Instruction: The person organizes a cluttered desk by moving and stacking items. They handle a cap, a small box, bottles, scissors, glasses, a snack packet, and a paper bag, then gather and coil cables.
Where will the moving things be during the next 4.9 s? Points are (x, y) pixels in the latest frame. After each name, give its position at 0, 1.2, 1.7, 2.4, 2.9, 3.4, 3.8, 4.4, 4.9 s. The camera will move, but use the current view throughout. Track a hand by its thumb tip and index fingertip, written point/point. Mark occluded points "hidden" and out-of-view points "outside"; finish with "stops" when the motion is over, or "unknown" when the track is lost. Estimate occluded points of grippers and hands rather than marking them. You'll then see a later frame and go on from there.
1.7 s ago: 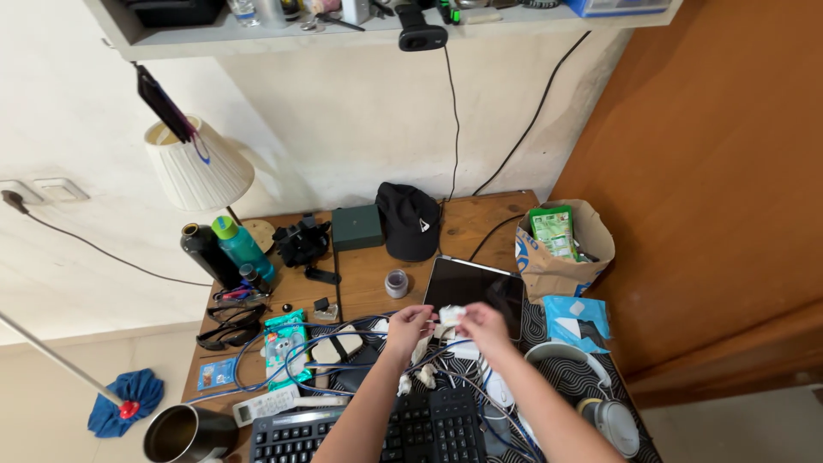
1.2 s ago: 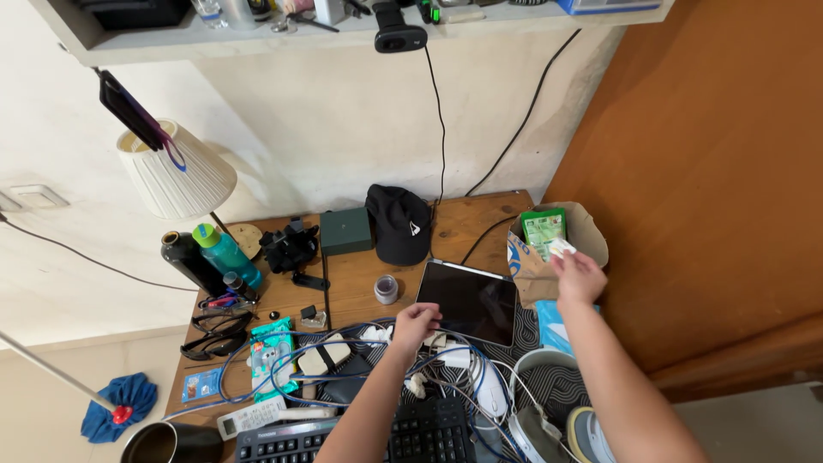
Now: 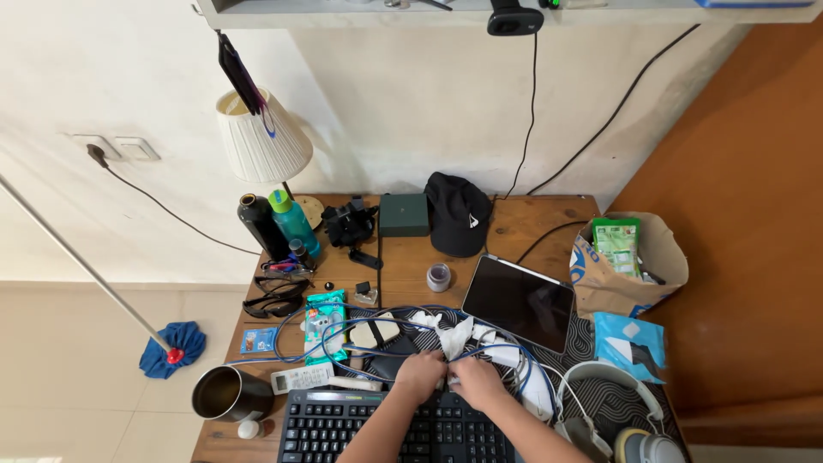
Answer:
crumpled white tissue: (453, 381) (466, 350) (481, 343) (654, 264) stops
crumpled white tissue: hidden (455, 342) (438, 335) (447, 337) (455, 340) (453, 342) (510, 310) (641, 267) (641, 267)
left hand: (437, 372)/(440, 374) (462, 351)/(473, 336) (448, 333)/(450, 329) (458, 337)/(461, 333) (459, 329)/(466, 332) (402, 317)/(423, 313) (422, 340)/(432, 339) (428, 342)/(434, 341) (449, 360)/(446, 349)
right hand: (454, 385)/(456, 382) (472, 338)/(473, 340) (486, 337)/(481, 332) (609, 266)/(616, 267) (463, 339)/(455, 338) (472, 331)/(468, 326) (525, 302)/(522, 300) (569, 283)/(563, 279) (493, 341)/(485, 336)

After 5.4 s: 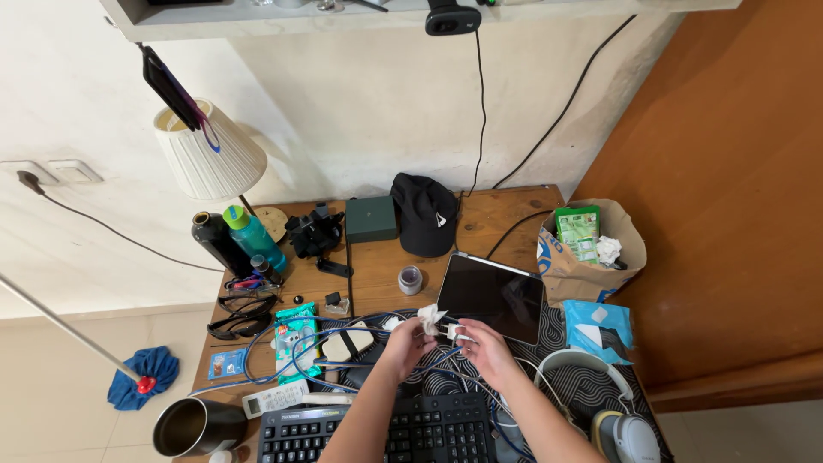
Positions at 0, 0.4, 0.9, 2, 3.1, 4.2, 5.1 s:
large crumpled white tissue: (431, 318) (454, 325) (594, 245) (609, 218) stops
crumpled white tissue: (392, 324) (392, 324) (392, 324) (404, 306) (451, 312) (602, 253) (602, 253)
left hand: (423, 318)/(429, 321) (445, 325)/(444, 326) (427, 330)/(436, 331) (401, 319)/(405, 314) (443, 308)/(447, 307) (423, 327)/(428, 323) (339, 308)/(336, 284)
right hand: (465, 328)/(458, 321) (452, 332)/(454, 308) (591, 255)/(590, 256) (486, 318)/(484, 318) (463, 308)/(462, 299) (496, 278)/(494, 274) (432, 308)/(429, 302)

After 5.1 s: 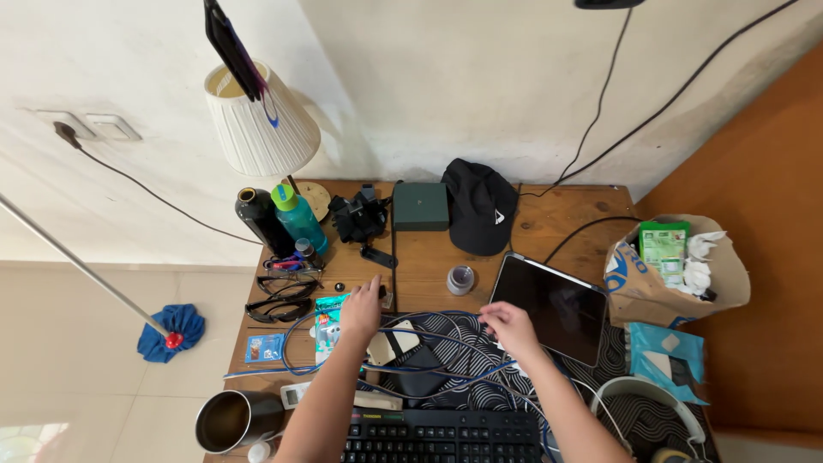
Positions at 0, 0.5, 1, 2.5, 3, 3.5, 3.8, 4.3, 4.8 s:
small round grey jar: (460, 279) (466, 274) (467, 269) (345, 266) (332, 265) stops
small glass bottle with black cap: (383, 295) (368, 267) hidden (336, 248) stops
teal packet with koala print: (329, 327) (329, 327) (329, 327) (329, 327) (329, 327) (345, 328) (347, 321) (354, 295) (414, 298)
left hand: (380, 301)/(378, 275) (364, 266)/(364, 265) (354, 241)/(352, 242) (394, 321)/(380, 311) (387, 319)/(376, 300) (347, 330)/(334, 310) (354, 331)/(340, 321) (339, 328)/(335, 330) (393, 296)/(371, 283)
right hand: (483, 316)/(479, 309) (454, 286)/(478, 262) (457, 278)/(477, 264) (341, 280)/(350, 261) (334, 271)/(351, 250) (353, 313)/(355, 291) (363, 308)/(361, 293) (382, 285)/(384, 273) (435, 300)/(439, 284)

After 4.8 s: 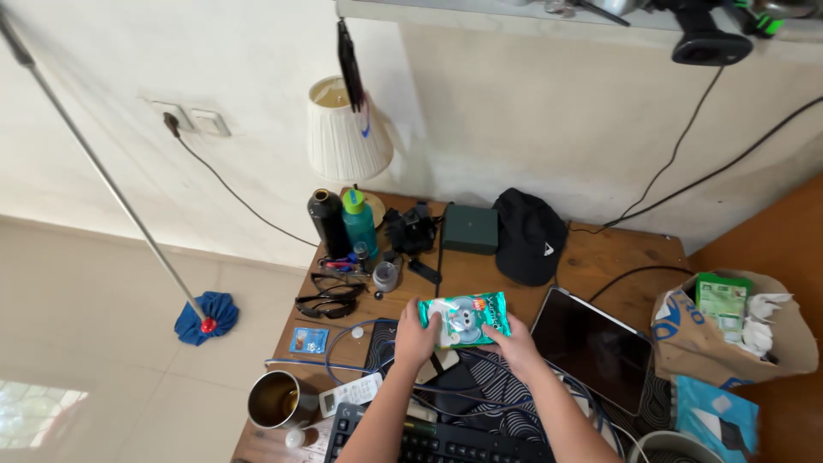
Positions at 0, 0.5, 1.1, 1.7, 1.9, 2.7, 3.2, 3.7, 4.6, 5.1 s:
teal packet with koala print: (463, 319) (477, 307) (474, 297) stops
bundle of blue cables with white adapter: (437, 368) (437, 368) (437, 368) (437, 368) (446, 363) (447, 367) (451, 349) (463, 351) (468, 330) (472, 330)
left hand: (440, 314)/(419, 299) (449, 302)/(447, 303) (444, 297)/(440, 287) (466, 368)/(453, 315) (442, 407)/(460, 329) (435, 387)/(439, 346) (440, 369)/(454, 328) (458, 377)/(466, 337) (475, 358)/(478, 315) (478, 357)/(480, 316)
right hand: (481, 325)/(485, 310) (497, 309)/(499, 305) (501, 316)/(506, 306) (467, 382)/(475, 325) (482, 411)/(474, 336) (494, 396)/(494, 356) (495, 388)/(503, 345) (514, 362)/(519, 340) (541, 424)/(525, 408) (550, 389)/(551, 379)

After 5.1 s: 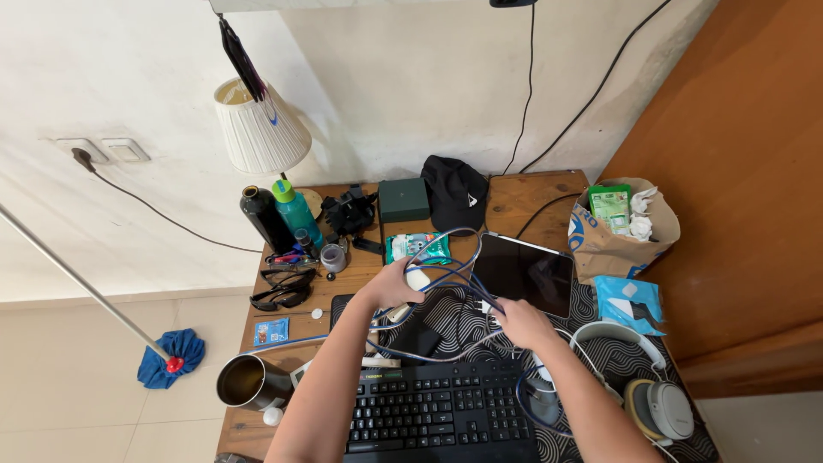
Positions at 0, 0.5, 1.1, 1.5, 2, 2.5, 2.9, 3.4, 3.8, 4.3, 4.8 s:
bundle of blue cables with white adapter: (420, 283) (422, 282) (424, 282) (420, 271) (427, 255) (433, 262) (414, 239) (375, 224) (257, 234) (86, 294) (93, 329)
left hand: (427, 300)/(424, 267) (433, 300)/(428, 269) (432, 298)/(429, 268) (432, 290)/(426, 261) (444, 273)/(438, 255) (448, 286)/(451, 264) (438, 261)/(432, 227) (394, 247)/(384, 210) (293, 249)/(289, 206) (142, 308)/(148, 262) (149, 341)/(151, 303)
right hand: (493, 312)/(495, 306) (496, 290)/(500, 296) (501, 273)/(517, 284) (492, 243)/(505, 238) (490, 207)/(496, 203) (474, 214)/(481, 213) (471, 210)/(468, 189) (381, 218)/(416, 185) (294, 218)/(323, 188) (157, 272)/(189, 244) (135, 315)/(158, 299)

